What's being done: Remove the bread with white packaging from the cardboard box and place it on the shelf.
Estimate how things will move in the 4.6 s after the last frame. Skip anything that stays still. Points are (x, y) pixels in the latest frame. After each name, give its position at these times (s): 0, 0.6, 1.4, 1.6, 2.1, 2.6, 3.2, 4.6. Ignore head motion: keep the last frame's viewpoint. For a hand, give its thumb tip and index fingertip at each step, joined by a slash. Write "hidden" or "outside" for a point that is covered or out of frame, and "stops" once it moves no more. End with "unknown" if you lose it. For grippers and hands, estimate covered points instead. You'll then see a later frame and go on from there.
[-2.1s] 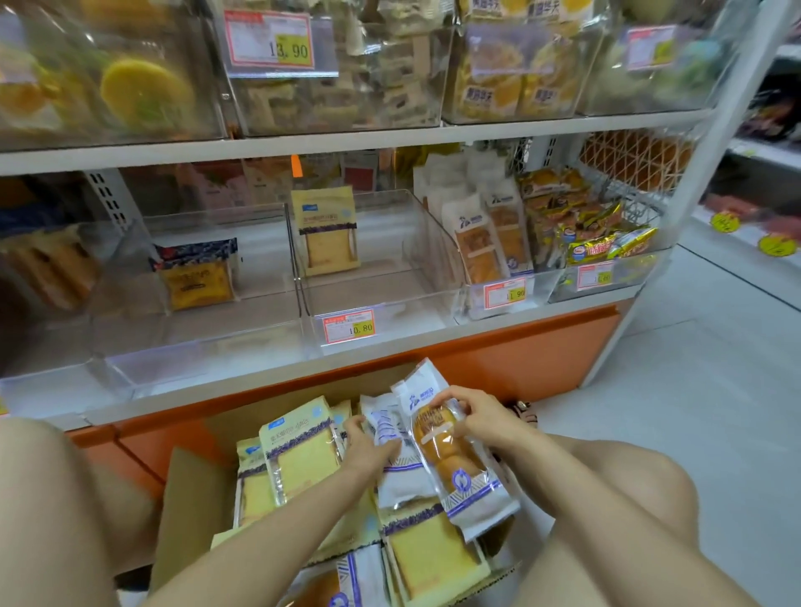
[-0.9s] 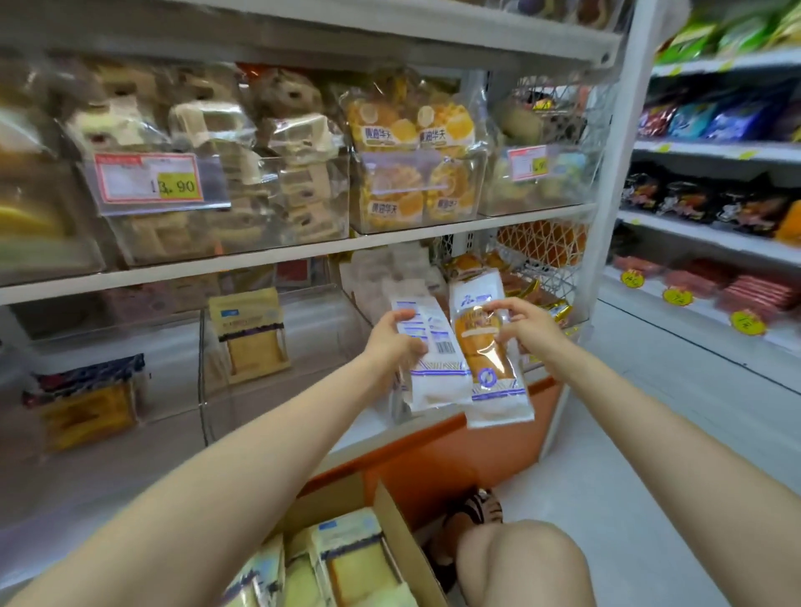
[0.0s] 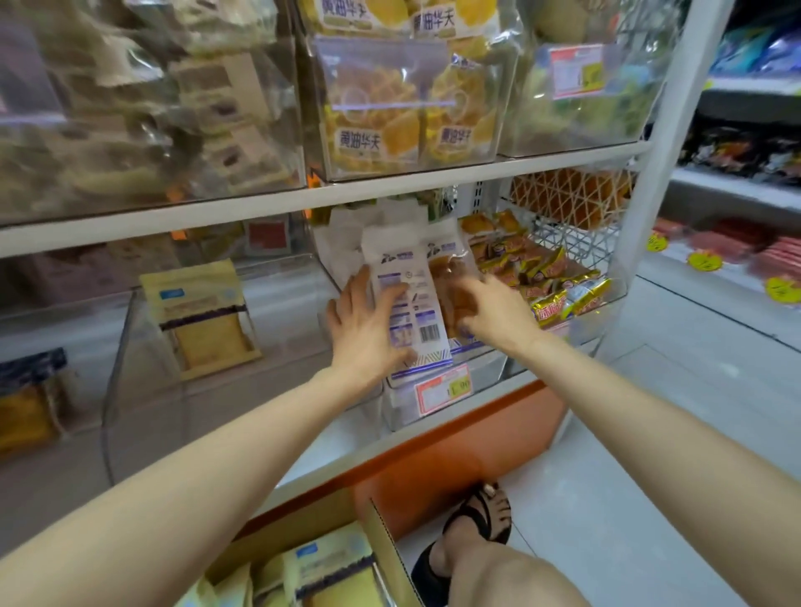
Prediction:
white bread packet with barcode: (408, 304) (411, 319) (416, 329) (409, 326) (409, 318) stops
left hand: (417, 350)/(402, 278) (399, 337)/(398, 297) (396, 338)/(398, 320) (381, 375)/(384, 340) outside outside outside (263, 549)/(288, 514)
right hand: (466, 320)/(453, 285) (424, 364)/(437, 335) (436, 328)/(442, 311) (417, 348)/(412, 333) outside outside outside (456, 297)/(477, 248)

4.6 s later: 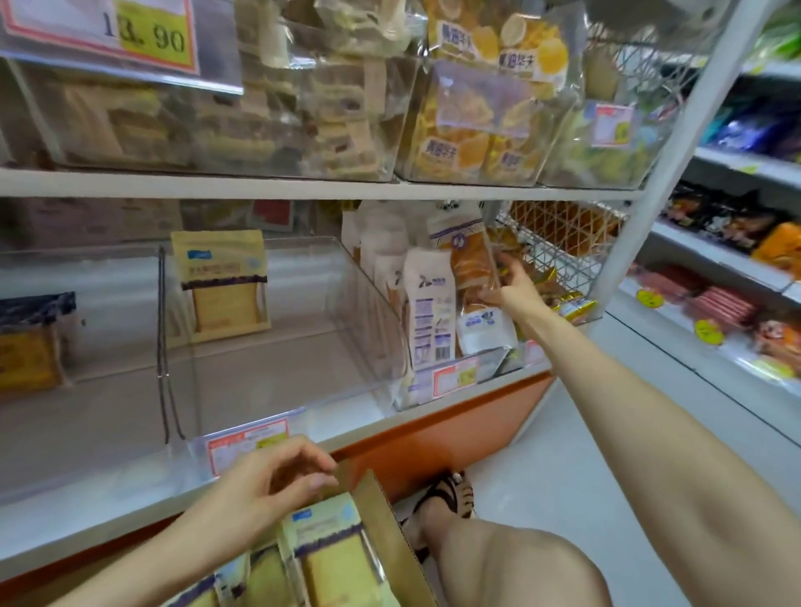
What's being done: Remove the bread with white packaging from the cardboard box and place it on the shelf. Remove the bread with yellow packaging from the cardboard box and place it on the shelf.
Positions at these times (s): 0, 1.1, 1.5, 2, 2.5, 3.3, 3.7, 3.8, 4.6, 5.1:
white bread packet with clear window: (473, 282) (504, 320) (510, 303) (493, 293) (468, 291) stops
yellow toast packet: hidden hidden hidden hidden hidden outside outside outside (299, 543) (307, 558)
yellow toast packet: (172, 604) (172, 604) (172, 604) (172, 604) (172, 604) (172, 604) (172, 604) (172, 604) outside outside
left hand: (345, 488)/(342, 467) (483, 338)/(484, 324) (495, 318)/(481, 286) (477, 297)/(453, 269) (421, 374)/(436, 360) outside outside outside/(275, 590) outside outside
right hand: (472, 299)/(493, 258) (524, 288)/(499, 281) (518, 297)/(574, 250) (482, 305)/(500, 262) (454, 325)/(472, 285) outside (313, 596)/(332, 584) (306, 563)/(324, 560) (309, 557)/(309, 505) (315, 569)/(317, 515)

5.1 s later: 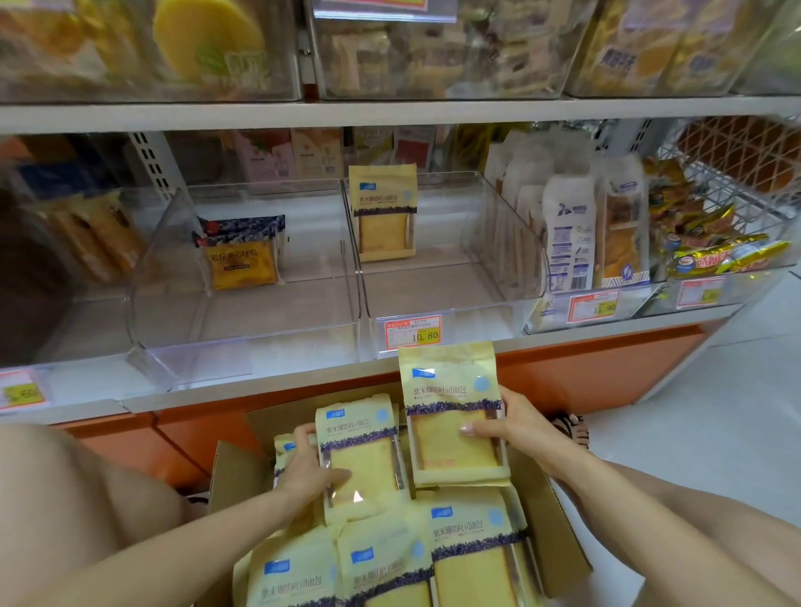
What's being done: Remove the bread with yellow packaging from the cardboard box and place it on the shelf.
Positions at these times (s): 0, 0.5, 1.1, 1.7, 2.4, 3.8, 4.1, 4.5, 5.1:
yellow toast packet: (454, 415) (452, 426) (452, 429) (501, 308) (389, 220) (383, 182) stops
yellow toast packet: (362, 459) (372, 459) (380, 456) (370, 371) (316, 251) (394, 210) (384, 226) stops
left hand: (349, 479)/(323, 433) (372, 476)/(337, 430) (379, 467)/(369, 419) (355, 392)/(361, 335) (306, 255)/(299, 219) (325, 261)/(331, 251) (318, 276)/(327, 271) (331, 286)/(335, 275) (335, 421)/(340, 396)
right hand: (458, 428)/(459, 393) (460, 440)/(458, 405) (462, 442)/(457, 408) (514, 329)/(526, 279) (403, 229)/(411, 211) (421, 231)/(425, 195) (408, 236)/(416, 215) (416, 245)/(420, 220) (428, 393)/(417, 384)

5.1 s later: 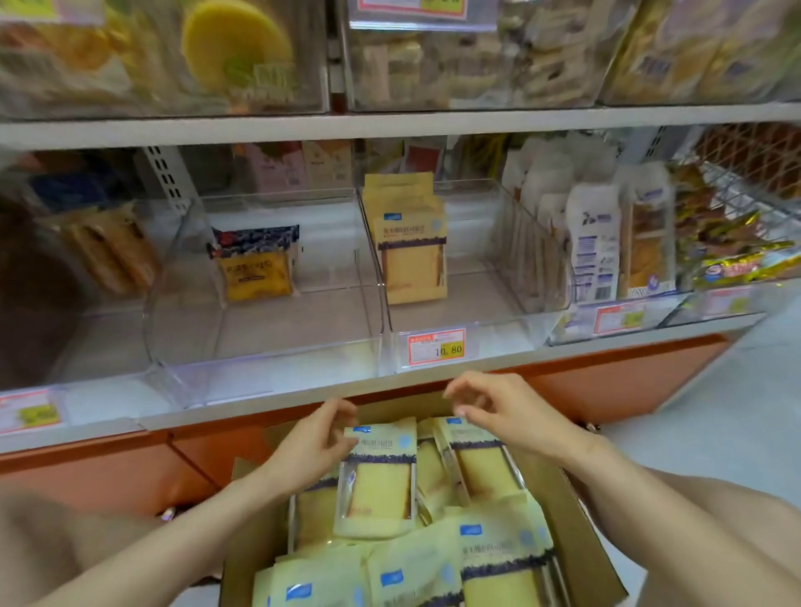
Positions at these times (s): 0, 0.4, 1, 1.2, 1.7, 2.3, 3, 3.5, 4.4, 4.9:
yellow toast packet: (378, 479) (379, 479) (389, 448) (409, 437) (445, 378) (461, 249) (416, 271) stops
yellow toast packet: (413, 577) (413, 577) (413, 577) (413, 577) (413, 577) (413, 577) (413, 577) (413, 577) (412, 541) (402, 412)
left hand: (356, 438)/(361, 413) (349, 470)/(343, 476) (358, 446)/(347, 454) (376, 446)/(358, 447) (383, 374)/(405, 370) (375, 318)/(377, 310) (380, 281)/(383, 279) (405, 369)/(407, 365) (410, 477)/(386, 475) (369, 350)/(352, 364)
right hand: (454, 410)/(443, 401) (464, 427)/(456, 418) (445, 474)/(432, 429) (451, 460)/(448, 407) (490, 395)/(488, 340) (496, 267)/(511, 215) (433, 288)/(419, 252) (452, 336)/(437, 296) (443, 450)/(430, 422) (437, 442)/(422, 382)

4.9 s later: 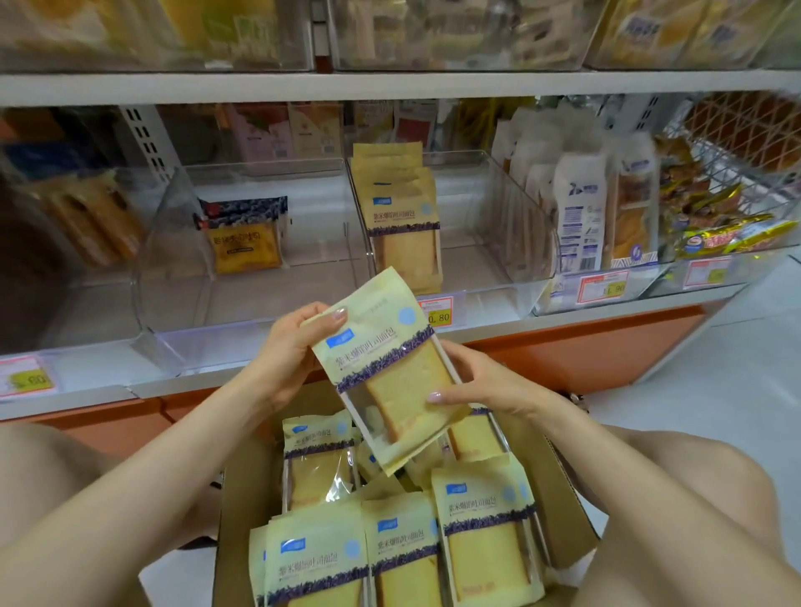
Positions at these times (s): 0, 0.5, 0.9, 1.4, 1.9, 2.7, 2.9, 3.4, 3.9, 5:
yellow toast packet: (389, 372) (462, 237) (411, 224) (411, 248) stops
yellow toast packet: (488, 531) (488, 531) (488, 531) (488, 531) (488, 531) (469, 422) (460, 366) (518, 200) (467, 185) (454, 191)
left hand: (357, 315)/(340, 329) (349, 275)/(355, 273) (365, 274)/(369, 272) (371, 285)/(375, 286) (432, 438)/(434, 425) (423, 383)/(410, 385) (409, 330)/(391, 332) (452, 251)/(450, 207) (418, 246)/(432, 219) (423, 254)/(436, 235)
right hand: (423, 402)/(410, 348) (476, 286)/(486, 244) (432, 253)/(441, 224) (433, 249)/(450, 233) (455, 358)/(453, 334) (476, 380)/(473, 346) (474, 383)/(468, 332) (521, 222)/(547, 192) (470, 197)/(487, 175) (456, 229)/(450, 205)

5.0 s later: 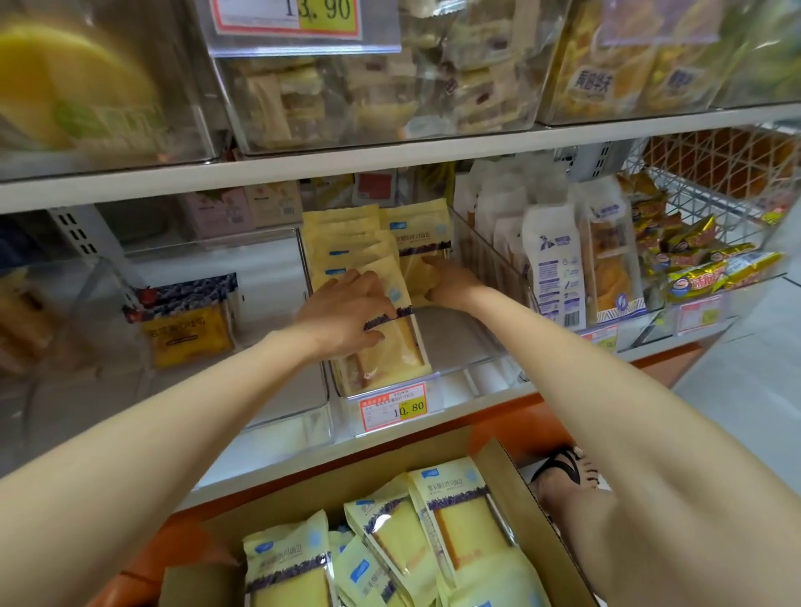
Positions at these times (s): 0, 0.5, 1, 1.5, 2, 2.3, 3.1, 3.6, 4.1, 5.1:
yellow toast packet: outside outside outside outside outside (389, 521) (389, 303) (388, 347) (390, 340) (385, 330)
yellow toast packet: (498, 586) (498, 586) outside outside (495, 569) (508, 480) (499, 278) (478, 245) (442, 282) (458, 301)
left hand: (388, 330)/(401, 305) (430, 473)/(437, 455) outside outside (389, 558)/(376, 558) (373, 483)/(359, 474) (375, 261)/(358, 244) (373, 310)/(363, 291) (372, 297)/(363, 293) (455, 263)/(438, 245)
right hand: (425, 290)/(416, 264) (449, 441)/(431, 427) (519, 601)/(485, 562) (504, 586)/(515, 577) (492, 542)/(510, 532) (528, 457)/(551, 455) (520, 225)/(539, 226) (478, 202)/(487, 194) (442, 238)/(448, 233) (474, 331)/(466, 304)

